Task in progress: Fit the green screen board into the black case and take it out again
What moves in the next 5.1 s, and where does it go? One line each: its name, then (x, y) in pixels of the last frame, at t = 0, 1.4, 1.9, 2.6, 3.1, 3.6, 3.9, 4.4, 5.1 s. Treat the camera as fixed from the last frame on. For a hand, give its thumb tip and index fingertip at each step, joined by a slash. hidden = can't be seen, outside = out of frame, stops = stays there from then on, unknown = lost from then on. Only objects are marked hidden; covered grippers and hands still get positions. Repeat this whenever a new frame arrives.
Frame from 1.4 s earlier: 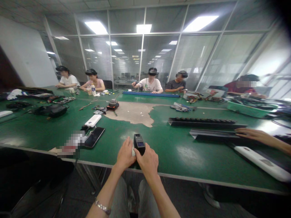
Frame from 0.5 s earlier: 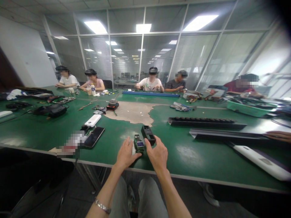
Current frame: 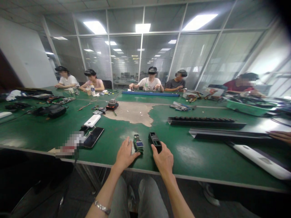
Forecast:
black plastic case: (155, 142) (143, 137) (139, 141) (139, 144) (139, 143) (139, 139) (147, 136) (158, 144) (158, 144)
right hand: (154, 145)/(159, 143) (142, 141)/(147, 139) (138, 144)/(143, 142) (138, 149)/(146, 143) (138, 147)/(143, 144) (139, 143)/(143, 140) (147, 141)/(151, 137) (158, 147)/(162, 143) (156, 148)/(166, 144)

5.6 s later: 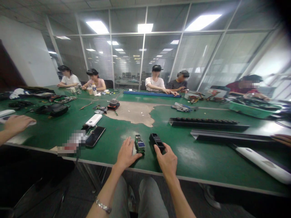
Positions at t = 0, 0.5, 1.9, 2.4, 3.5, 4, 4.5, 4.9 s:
black plastic case: (157, 143) (142, 138) (140, 144) (140, 144) (157, 136) (158, 142) stops
left hand: (141, 155)/(134, 141) (140, 154)/(134, 140) (136, 153)/(133, 139) (135, 154)/(134, 139) unknown
right hand: (157, 145)/(162, 143) (142, 140)/(147, 138) (139, 150)/(144, 145) (138, 149)/(145, 143) (156, 140)/(162, 136) (157, 145)/(163, 143) (154, 148)/(164, 143) (155, 147)/(165, 143)

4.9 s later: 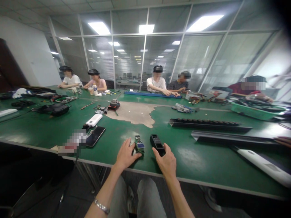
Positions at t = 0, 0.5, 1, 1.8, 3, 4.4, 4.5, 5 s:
black plastic case: (157, 144) (157, 143) (142, 138) (140, 144) (143, 136) (159, 144) (159, 144) (154, 139)
left hand: (142, 154)/(137, 144) (142, 156)/(135, 141) (140, 155)/(133, 140) (136, 153)/(133, 139) (141, 157)/(134, 139) unknown
right hand: (155, 148)/(165, 144) (156, 147)/(162, 145) (141, 141)/(147, 138) (139, 148)/(144, 144) (143, 141)/(148, 137) (156, 147)/(168, 144) (156, 147)/(168, 144) (154, 144)/(159, 141)

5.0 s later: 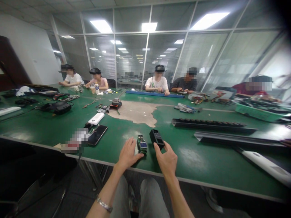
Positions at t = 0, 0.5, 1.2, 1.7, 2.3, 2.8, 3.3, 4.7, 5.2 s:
black plastic case: (157, 139) (144, 139) (143, 145) (142, 144) (143, 144) (154, 138) (163, 144) (146, 137) (142, 140)
right hand: (157, 144)/(162, 141) (144, 143)/(148, 140) (141, 149)/(149, 144) (140, 147)/(146, 142) (141, 147)/(145, 142) (153, 141)/(159, 136) (161, 147)/(167, 144) (146, 142)/(150, 138) (142, 143)/(145, 141)

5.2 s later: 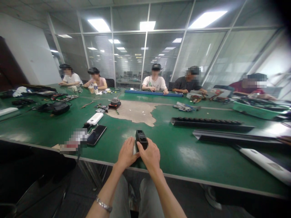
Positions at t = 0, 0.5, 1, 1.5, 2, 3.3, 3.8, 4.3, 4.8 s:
black plastic case: (141, 139) (141, 143) (142, 143) (145, 136) (162, 141) (157, 137) (143, 138) (142, 143) (142, 143)
right hand: (140, 142)/(144, 140) (140, 148)/(144, 145) (140, 146)/(144, 143) (146, 140)/(149, 136) (162, 144)/(167, 141) (158, 142)/(162, 139) (143, 141)/(147, 138) (141, 146)/(146, 142) (140, 147)/(150, 140)

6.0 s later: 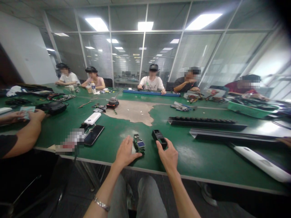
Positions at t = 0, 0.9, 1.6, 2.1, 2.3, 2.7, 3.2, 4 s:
black plastic case: (159, 139) (160, 142) (156, 142) (144, 137) (143, 137) (141, 140) (142, 143) (152, 133)
left hand: (141, 155)/(133, 138) (142, 153)/(136, 141) (141, 154)/(136, 141) (141, 156)/(133, 137) (141, 156)/(133, 137) (139, 154)/(132, 137) (135, 152)/(133, 137) (141, 156)/(132, 137)
right hand: (159, 141)/(165, 138) (158, 146)/(167, 142) (155, 145)/(159, 143) (143, 140)/(148, 139) (142, 140)/(147, 139) (140, 143)/(146, 141) (139, 148)/(148, 141) (152, 140)/(157, 135)

